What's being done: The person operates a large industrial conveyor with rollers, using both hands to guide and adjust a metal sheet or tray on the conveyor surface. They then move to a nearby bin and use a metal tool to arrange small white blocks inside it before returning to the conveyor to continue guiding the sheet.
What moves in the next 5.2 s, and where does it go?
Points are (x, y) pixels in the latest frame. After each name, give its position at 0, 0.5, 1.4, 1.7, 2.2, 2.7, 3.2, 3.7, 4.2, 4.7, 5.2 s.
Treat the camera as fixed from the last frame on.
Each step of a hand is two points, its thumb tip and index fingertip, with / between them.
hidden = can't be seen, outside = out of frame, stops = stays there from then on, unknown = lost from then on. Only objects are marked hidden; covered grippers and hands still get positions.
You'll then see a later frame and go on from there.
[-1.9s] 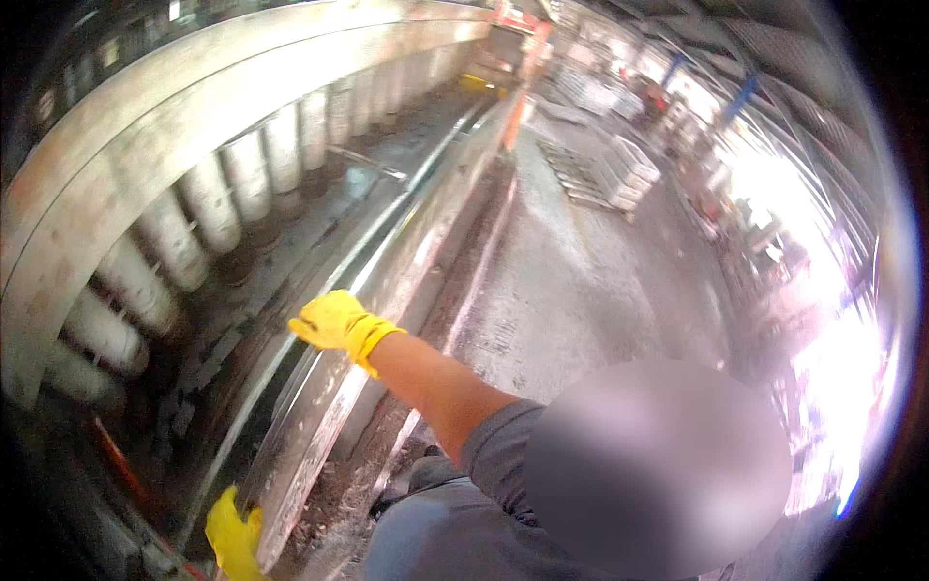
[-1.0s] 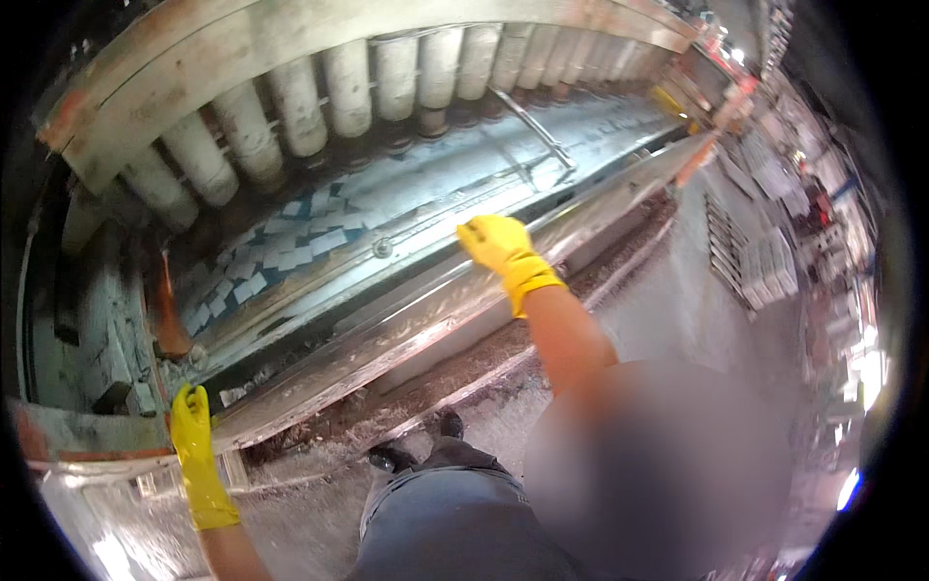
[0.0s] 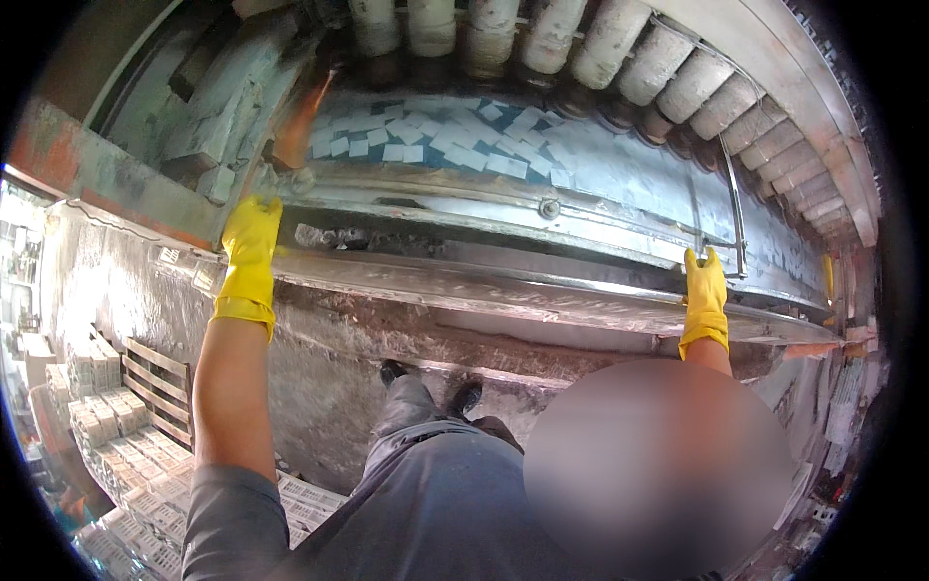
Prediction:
left hand: (278, 199)/(261, 202) (275, 197)/(261, 196) (271, 192)/(258, 194) (268, 191)/(257, 195) (264, 185)/(251, 187) (263, 185)/(253, 192) (271, 191)/(258, 192) (273, 193)/(258, 194) stops

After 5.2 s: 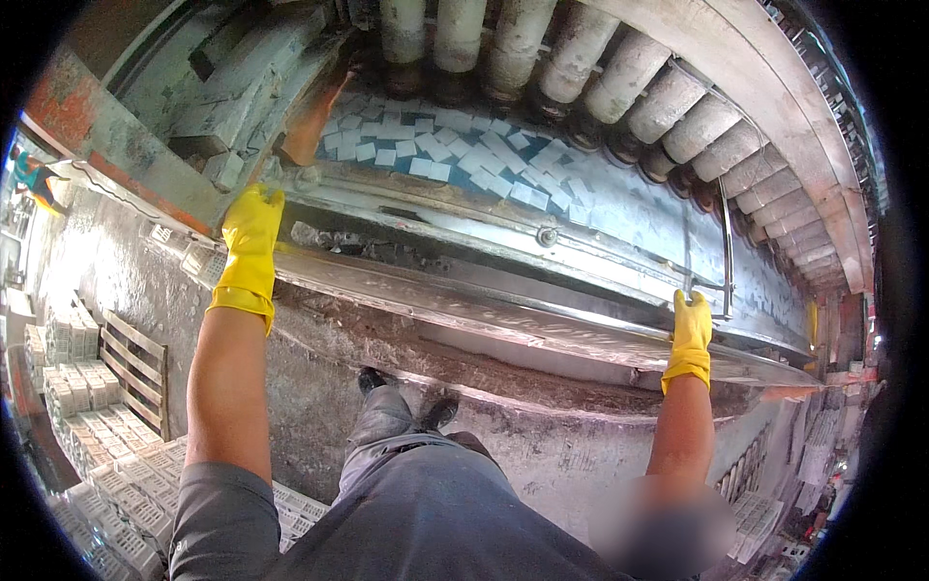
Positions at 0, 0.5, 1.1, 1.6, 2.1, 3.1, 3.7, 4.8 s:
left hand: (278, 192)/(261, 188) (278, 190)/(260, 188) (281, 184)/(266, 187) (291, 186)/(275, 191) (301, 191)/(287, 190) (315, 202)/(301, 184) (312, 202)/(302, 186) (303, 233)/(290, 217)
right hand: (678, 290)/(691, 295) (680, 289)/(691, 294) (674, 277)/(682, 283) (629, 260)/(643, 261) (589, 241)/(608, 243) (584, 231)/(598, 244) (577, 232)/(594, 244) (572, 279)/(588, 286)

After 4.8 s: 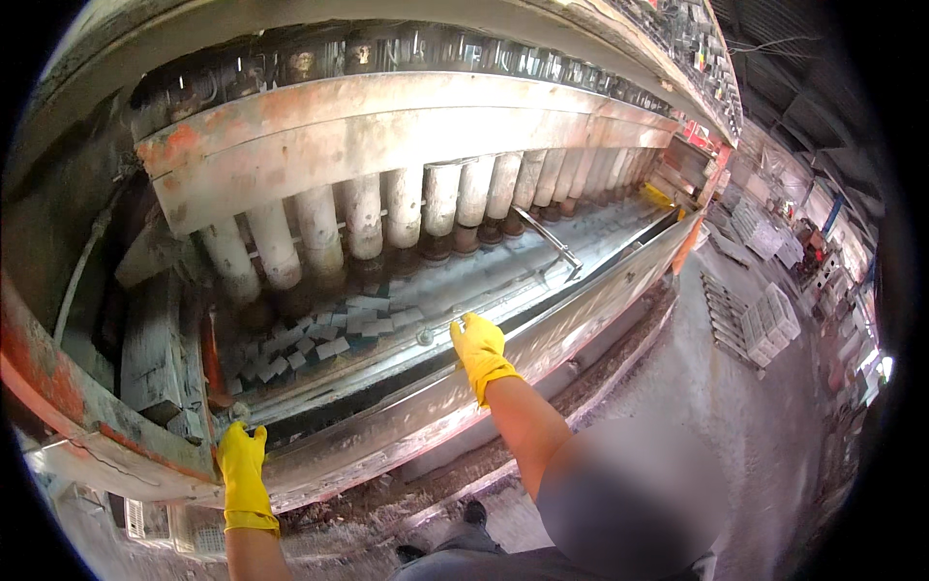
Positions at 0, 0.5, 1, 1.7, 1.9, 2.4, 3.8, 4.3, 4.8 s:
left hand: (258, 427)/(240, 424) (262, 433)/(243, 430) (263, 431)/(244, 430) (257, 423)/(237, 420) (256, 420)/(237, 418) (252, 417)/(233, 415) (246, 390)/(229, 395) (248, 392)/(229, 391) (250, 403)/(231, 405)
right hand: (451, 323)/(465, 320) (458, 327)/(472, 324) (462, 327)/(476, 323) (454, 318)/(468, 312) (452, 315)/(466, 308) (449, 312)/(463, 310) (438, 292)/(452, 286) (444, 293)/(458, 287) (452, 301)/(465, 298)

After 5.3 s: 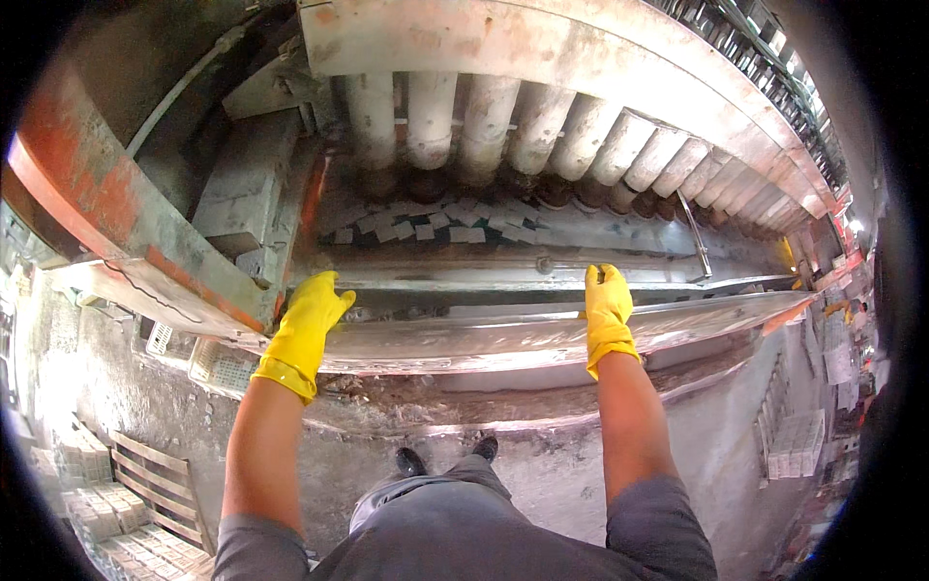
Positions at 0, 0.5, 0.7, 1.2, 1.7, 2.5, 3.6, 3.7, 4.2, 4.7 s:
left hand: (349, 294)/(330, 273) (350, 260)/(335, 240) (356, 256)/(339, 238) (370, 267)/(360, 246) (369, 307)/(363, 300) (342, 282)/(326, 290) (340, 248)/(325, 254) (340, 247)/(325, 254) (341, 257)/(324, 259) (352, 260)/(339, 248)
right hand: (591, 267)/(602, 268) (591, 279)/(600, 278) (590, 280)/(601, 281) (591, 279)/(602, 281) (593, 273)/(604, 276) (595, 255)/(604, 257) (590, 233)/(601, 234) (588, 231)/(599, 233) (588, 233)/(600, 234) (590, 248)/(601, 251)

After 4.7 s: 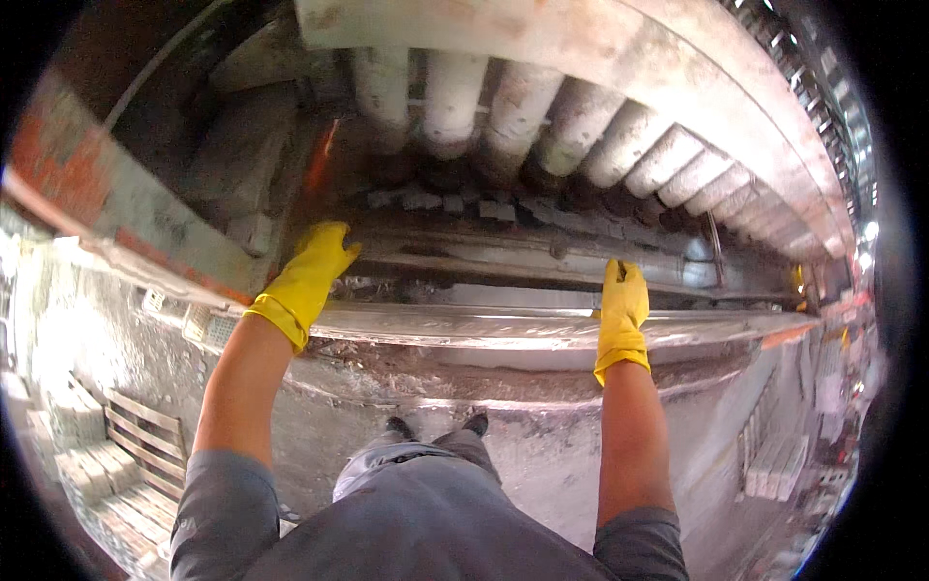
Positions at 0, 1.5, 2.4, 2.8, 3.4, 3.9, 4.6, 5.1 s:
left hand: (355, 243)/(342, 227) (368, 236)/(367, 216) (408, 262)/(405, 233) (382, 334)/(381, 293) (385, 313)/(381, 300) (383, 307)/(376, 291) (384, 308)/(371, 281) (364, 323)/(343, 290)
right hand: (612, 260)/(622, 262) (612, 274)/(621, 276) (613, 274)/(620, 278) (615, 270)/(623, 274) (624, 255)/(628, 254) (550, 241)/(561, 237) (552, 264)/(558, 253) (647, 284)/(649, 274)

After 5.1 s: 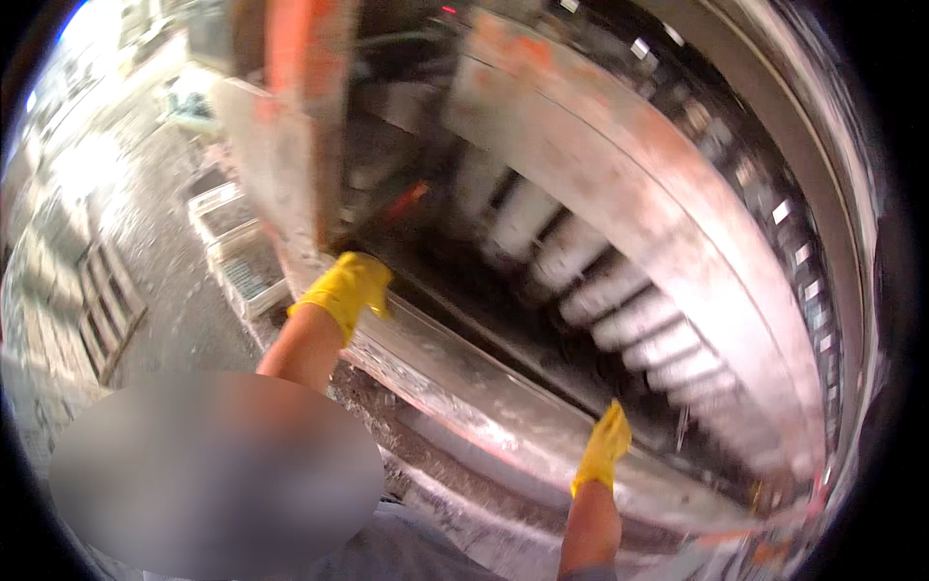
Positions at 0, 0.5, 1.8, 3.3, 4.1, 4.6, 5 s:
left hand: (380, 319)/(378, 289) (371, 311)/(372, 276) (517, 417)/(555, 395) (663, 489)/(687, 476) (684, 477)/(704, 463) (717, 487)/(732, 478) (735, 507)/(747, 500)
right hand: (611, 409)/(615, 404) (601, 421)/(614, 413) outside outside outside outside outside

